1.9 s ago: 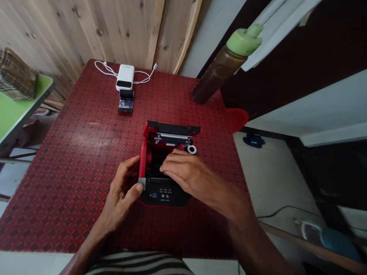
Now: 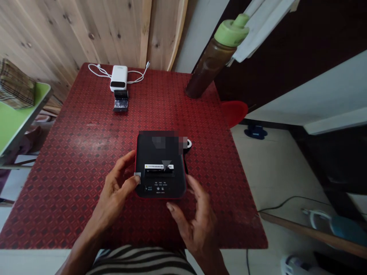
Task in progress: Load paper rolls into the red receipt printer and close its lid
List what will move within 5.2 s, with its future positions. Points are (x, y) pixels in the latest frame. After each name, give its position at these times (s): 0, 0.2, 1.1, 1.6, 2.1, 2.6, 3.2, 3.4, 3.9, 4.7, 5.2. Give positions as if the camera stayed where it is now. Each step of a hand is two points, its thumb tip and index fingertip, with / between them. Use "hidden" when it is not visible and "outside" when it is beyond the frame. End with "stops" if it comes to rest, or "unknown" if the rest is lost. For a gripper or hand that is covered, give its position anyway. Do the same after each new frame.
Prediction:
thick black paper roll: hidden hidden (158, 151) (156, 153) (156, 156) (205, 192) (185, 193) stops
thin black paper roll: (188, 145) (188, 145) (188, 145) (188, 145) (188, 145) (188, 145) (188, 145) (188, 145) (191, 146) (153, 154) (154, 155)
left hand: (141, 170)/(138, 152) (140, 170)/(137, 151) (138, 171)/(137, 152) (135, 171)/(137, 154) (135, 171)/(136, 154) (134, 171)/(135, 153) (133, 171)/(133, 154) (133, 171)/(133, 154) (134, 172)/(135, 154) stops
right hand: (173, 198)/(188, 175) (171, 197)/(185, 177) (195, 177)/(189, 165) (157, 161)/(155, 170) (152, 151)/(147, 153) (202, 196)/(196, 183) (187, 202)/(181, 182) (209, 190)/(199, 181) (188, 150)/(186, 142) (161, 155)/(153, 157) (164, 155)/(147, 157)

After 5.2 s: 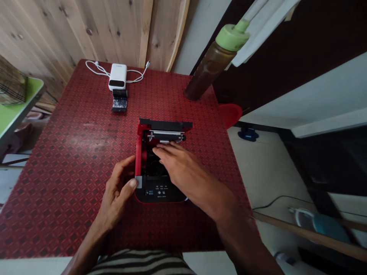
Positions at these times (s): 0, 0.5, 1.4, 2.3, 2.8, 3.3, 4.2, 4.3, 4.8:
thin black paper roll: (155, 158) (155, 160) hidden hidden hidden (157, 163) (156, 157) (168, 159) (198, 141)
left hand: (136, 176)/(137, 158) (130, 171)/(132, 155) (146, 164)/(138, 147) (141, 176)/(136, 154) (141, 174)/(137, 155) (140, 176)/(137, 154) (139, 178)/(135, 155) stops
right hand: (164, 158)/(147, 159) (160, 167)/(160, 179) (172, 183)/(162, 184) (173, 197)/(188, 173) (169, 199)/(191, 170) (186, 183)/(186, 169) (159, 158)/(153, 161) (170, 161)/(163, 158) (191, 144)/(196, 138)

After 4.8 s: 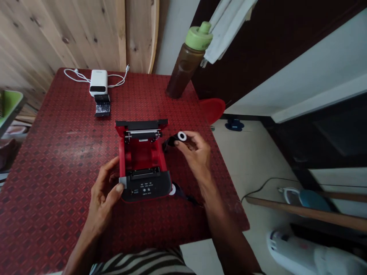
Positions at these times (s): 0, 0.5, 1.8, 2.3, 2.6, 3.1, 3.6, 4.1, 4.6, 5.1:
thick black paper roll: (173, 189) (173, 189) (141, 158) (141, 160) (139, 157) (138, 159) hidden hidden hidden hidden
thin black paper roll: (180, 137) (168, 144) stops
left hand: (121, 180)/(120, 157) (121, 180)/(119, 158) (123, 180)/(122, 159) (122, 181)/(122, 159) (123, 180)/(122, 160) (111, 167)/(112, 150) (125, 146)/(123, 148) (127, 165)/(122, 148) (121, 175)/(121, 157) (125, 174)/(122, 158)
right hand: (173, 141)/(178, 135) (169, 151)/(169, 139) (143, 159)/(134, 163) (142, 155)/(133, 161) (146, 166)/(129, 175) (143, 166)/(139, 177) (153, 182)/(138, 181) (147, 181)/(138, 176) (161, 189)/(168, 166) (156, 195)/(172, 171)

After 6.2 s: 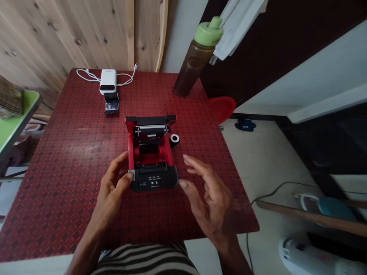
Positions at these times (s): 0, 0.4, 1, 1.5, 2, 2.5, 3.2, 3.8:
thick black paper roll: (149, 149) (147, 145) (148, 151) (204, 161) (178, 168) stops
thin black paper roll: (174, 141) (174, 141) (174, 141) (174, 141) (174, 141) (174, 141) (201, 151) (147, 150)
right hand: (177, 177)/(181, 158) (160, 146)/(147, 143) (150, 151)/(145, 154) (194, 169)/(196, 157) (177, 173)/(169, 165) (193, 160)/(184, 152) (189, 158)/(190, 146) (155, 151)/(147, 151)

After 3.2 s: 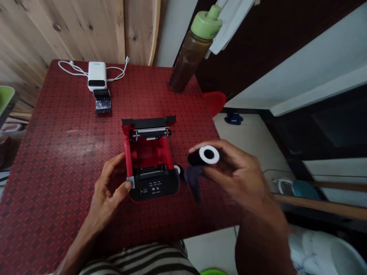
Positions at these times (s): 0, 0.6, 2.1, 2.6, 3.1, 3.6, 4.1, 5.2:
thin black paper roll: (205, 156) (144, 153) (148, 159) hidden hidden hidden hidden (144, 162)
left hand: (131, 177)/(127, 154) (132, 178)/(128, 155) (122, 136)/(126, 121) (137, 163)/(128, 145) (137, 164)/(130, 147) (133, 177)/(127, 154) (130, 175)/(127, 155) (130, 178)/(126, 156)
right hand: (191, 162)/(191, 149) (153, 153)/(145, 154) (169, 173)/(158, 182) (166, 181)/(155, 184) (162, 183)/(155, 182) (161, 194)/(183, 169) (157, 195)/(187, 170) (154, 159)/(142, 158)

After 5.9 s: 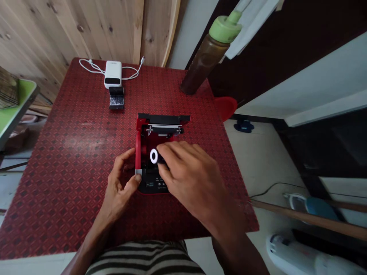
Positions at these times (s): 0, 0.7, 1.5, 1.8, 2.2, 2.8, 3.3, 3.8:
thick black paper roll: (188, 169) (188, 169) (187, 169) (209, 168) (150, 152) (147, 151) (149, 152) hidden
thin black paper roll: (159, 156) (183, 139) stops
left hand: (141, 170)/(136, 150) (139, 170)/(136, 149) (140, 170)/(136, 150) (140, 171)/(137, 151) (139, 172)/(136, 152) (140, 171)/(136, 152) (134, 155)/(131, 138) (142, 139)/(141, 141)
right hand: (165, 156)/(157, 156) (177, 141)/(181, 137) (184, 173)/(180, 165) (199, 171)/(197, 158) (162, 154)/(152, 155) (169, 158)/(147, 160) (164, 159)/(161, 169) (178, 180)/(168, 181)

